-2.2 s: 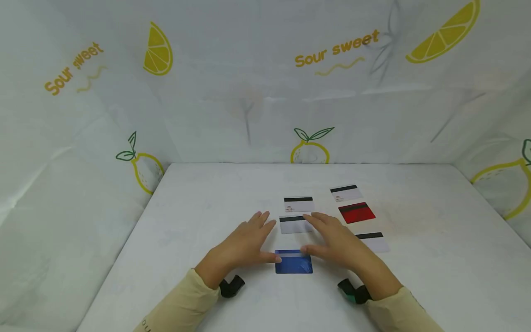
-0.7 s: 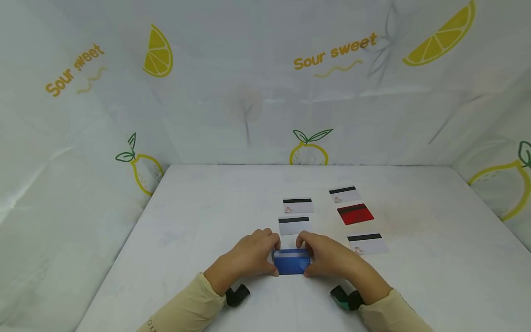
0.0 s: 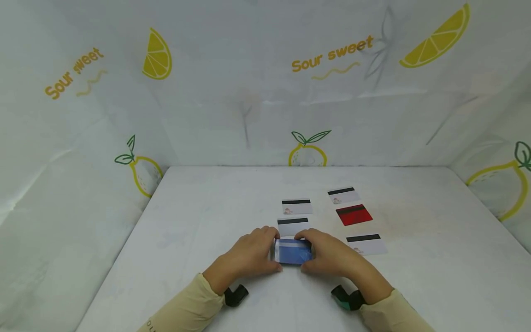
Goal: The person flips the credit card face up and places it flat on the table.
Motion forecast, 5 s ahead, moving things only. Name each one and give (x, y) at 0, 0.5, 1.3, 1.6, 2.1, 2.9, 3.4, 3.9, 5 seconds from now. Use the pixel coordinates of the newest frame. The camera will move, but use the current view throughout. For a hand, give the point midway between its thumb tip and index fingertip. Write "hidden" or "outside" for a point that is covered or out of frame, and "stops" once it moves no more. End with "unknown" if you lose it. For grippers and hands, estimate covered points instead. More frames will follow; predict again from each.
blue VIP card: (293, 252) (294, 249) (297, 250) (297, 249) (295, 243) (289, 241) (292, 244) (291, 252) (291, 252)
right hand: (304, 255) (306, 253) (295, 253) (295, 253) (295, 246) (296, 237) (309, 243) (310, 257) (310, 258)

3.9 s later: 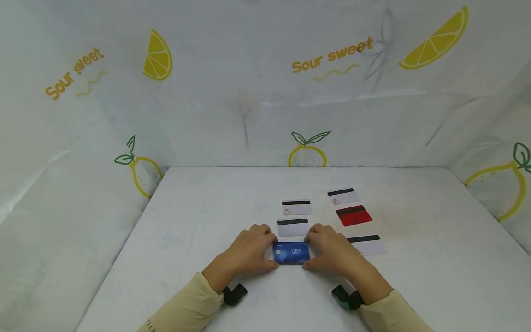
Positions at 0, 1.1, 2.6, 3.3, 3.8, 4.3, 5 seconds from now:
left hand: (283, 255) (284, 255) (287, 230) stops
right hand: (310, 257) (310, 259) (309, 259) (313, 229) (311, 228) (310, 225) (306, 226)

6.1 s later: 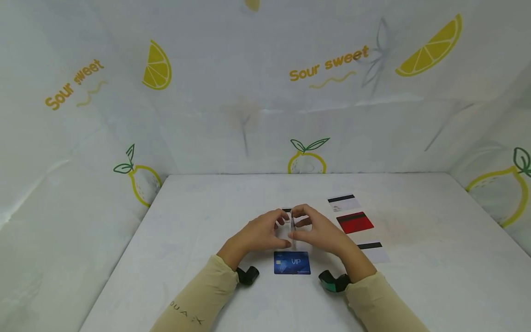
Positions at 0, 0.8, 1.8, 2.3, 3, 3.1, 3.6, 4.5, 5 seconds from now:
left hand: (296, 234) (295, 237) (286, 239) (286, 240) (286, 238) (285, 233) (291, 217) (288, 216) (286, 215)
right hand: (296, 224) (296, 222) (305, 236) (305, 239) (305, 238) (305, 239) (305, 239) (308, 217) (304, 212)

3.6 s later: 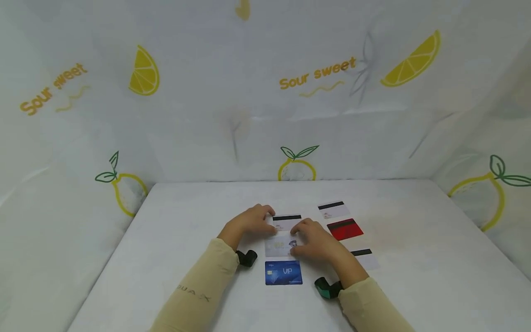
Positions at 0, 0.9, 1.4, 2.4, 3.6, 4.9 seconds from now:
pale pink floral card: (287, 222) (282, 220) (281, 216) (280, 210) (278, 207) (275, 220)
left hand: (281, 225) (279, 223) (277, 222) (281, 213) (276, 221) (273, 225)
right hand: (297, 246) (299, 224) (295, 219) (285, 214) (289, 205) (293, 224)

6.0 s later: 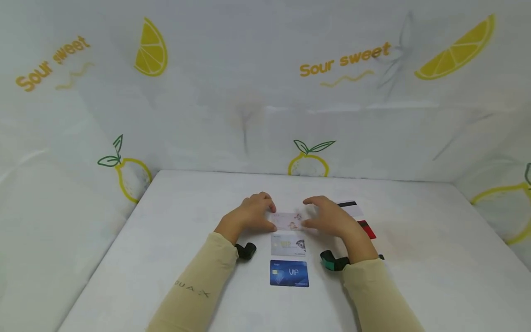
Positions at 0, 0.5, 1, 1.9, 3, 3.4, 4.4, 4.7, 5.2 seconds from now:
pale pink floral card: (382, 259) (368, 266) (365, 264) (339, 270) (340, 255) (340, 254) (349, 241) (343, 252) (340, 263)
left hand: (281, 222) (283, 219) (309, 235) (329, 268) (335, 255) (344, 253) (339, 249) (338, 256) (332, 272)
right hand: (311, 214) (381, 254) (381, 268) (349, 271) (346, 257) (346, 255) (358, 244) (354, 256) (351, 269)

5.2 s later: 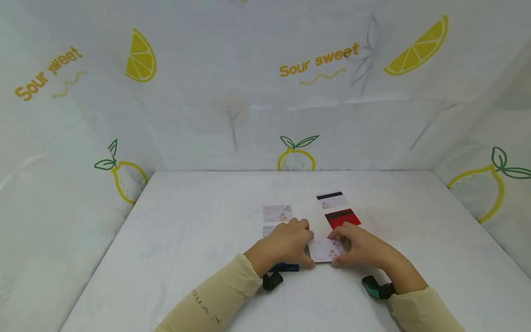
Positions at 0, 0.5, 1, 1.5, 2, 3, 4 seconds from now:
red card: (343, 219) (343, 219) (343, 219) (340, 220) (320, 226) (316, 223) (321, 216)
left hand: (319, 257) (316, 258) (316, 257) (316, 254) (312, 229) (311, 227) (315, 219)
right hand: (336, 254) (334, 255) (335, 251) (350, 232) (334, 240) (332, 227) (330, 219)

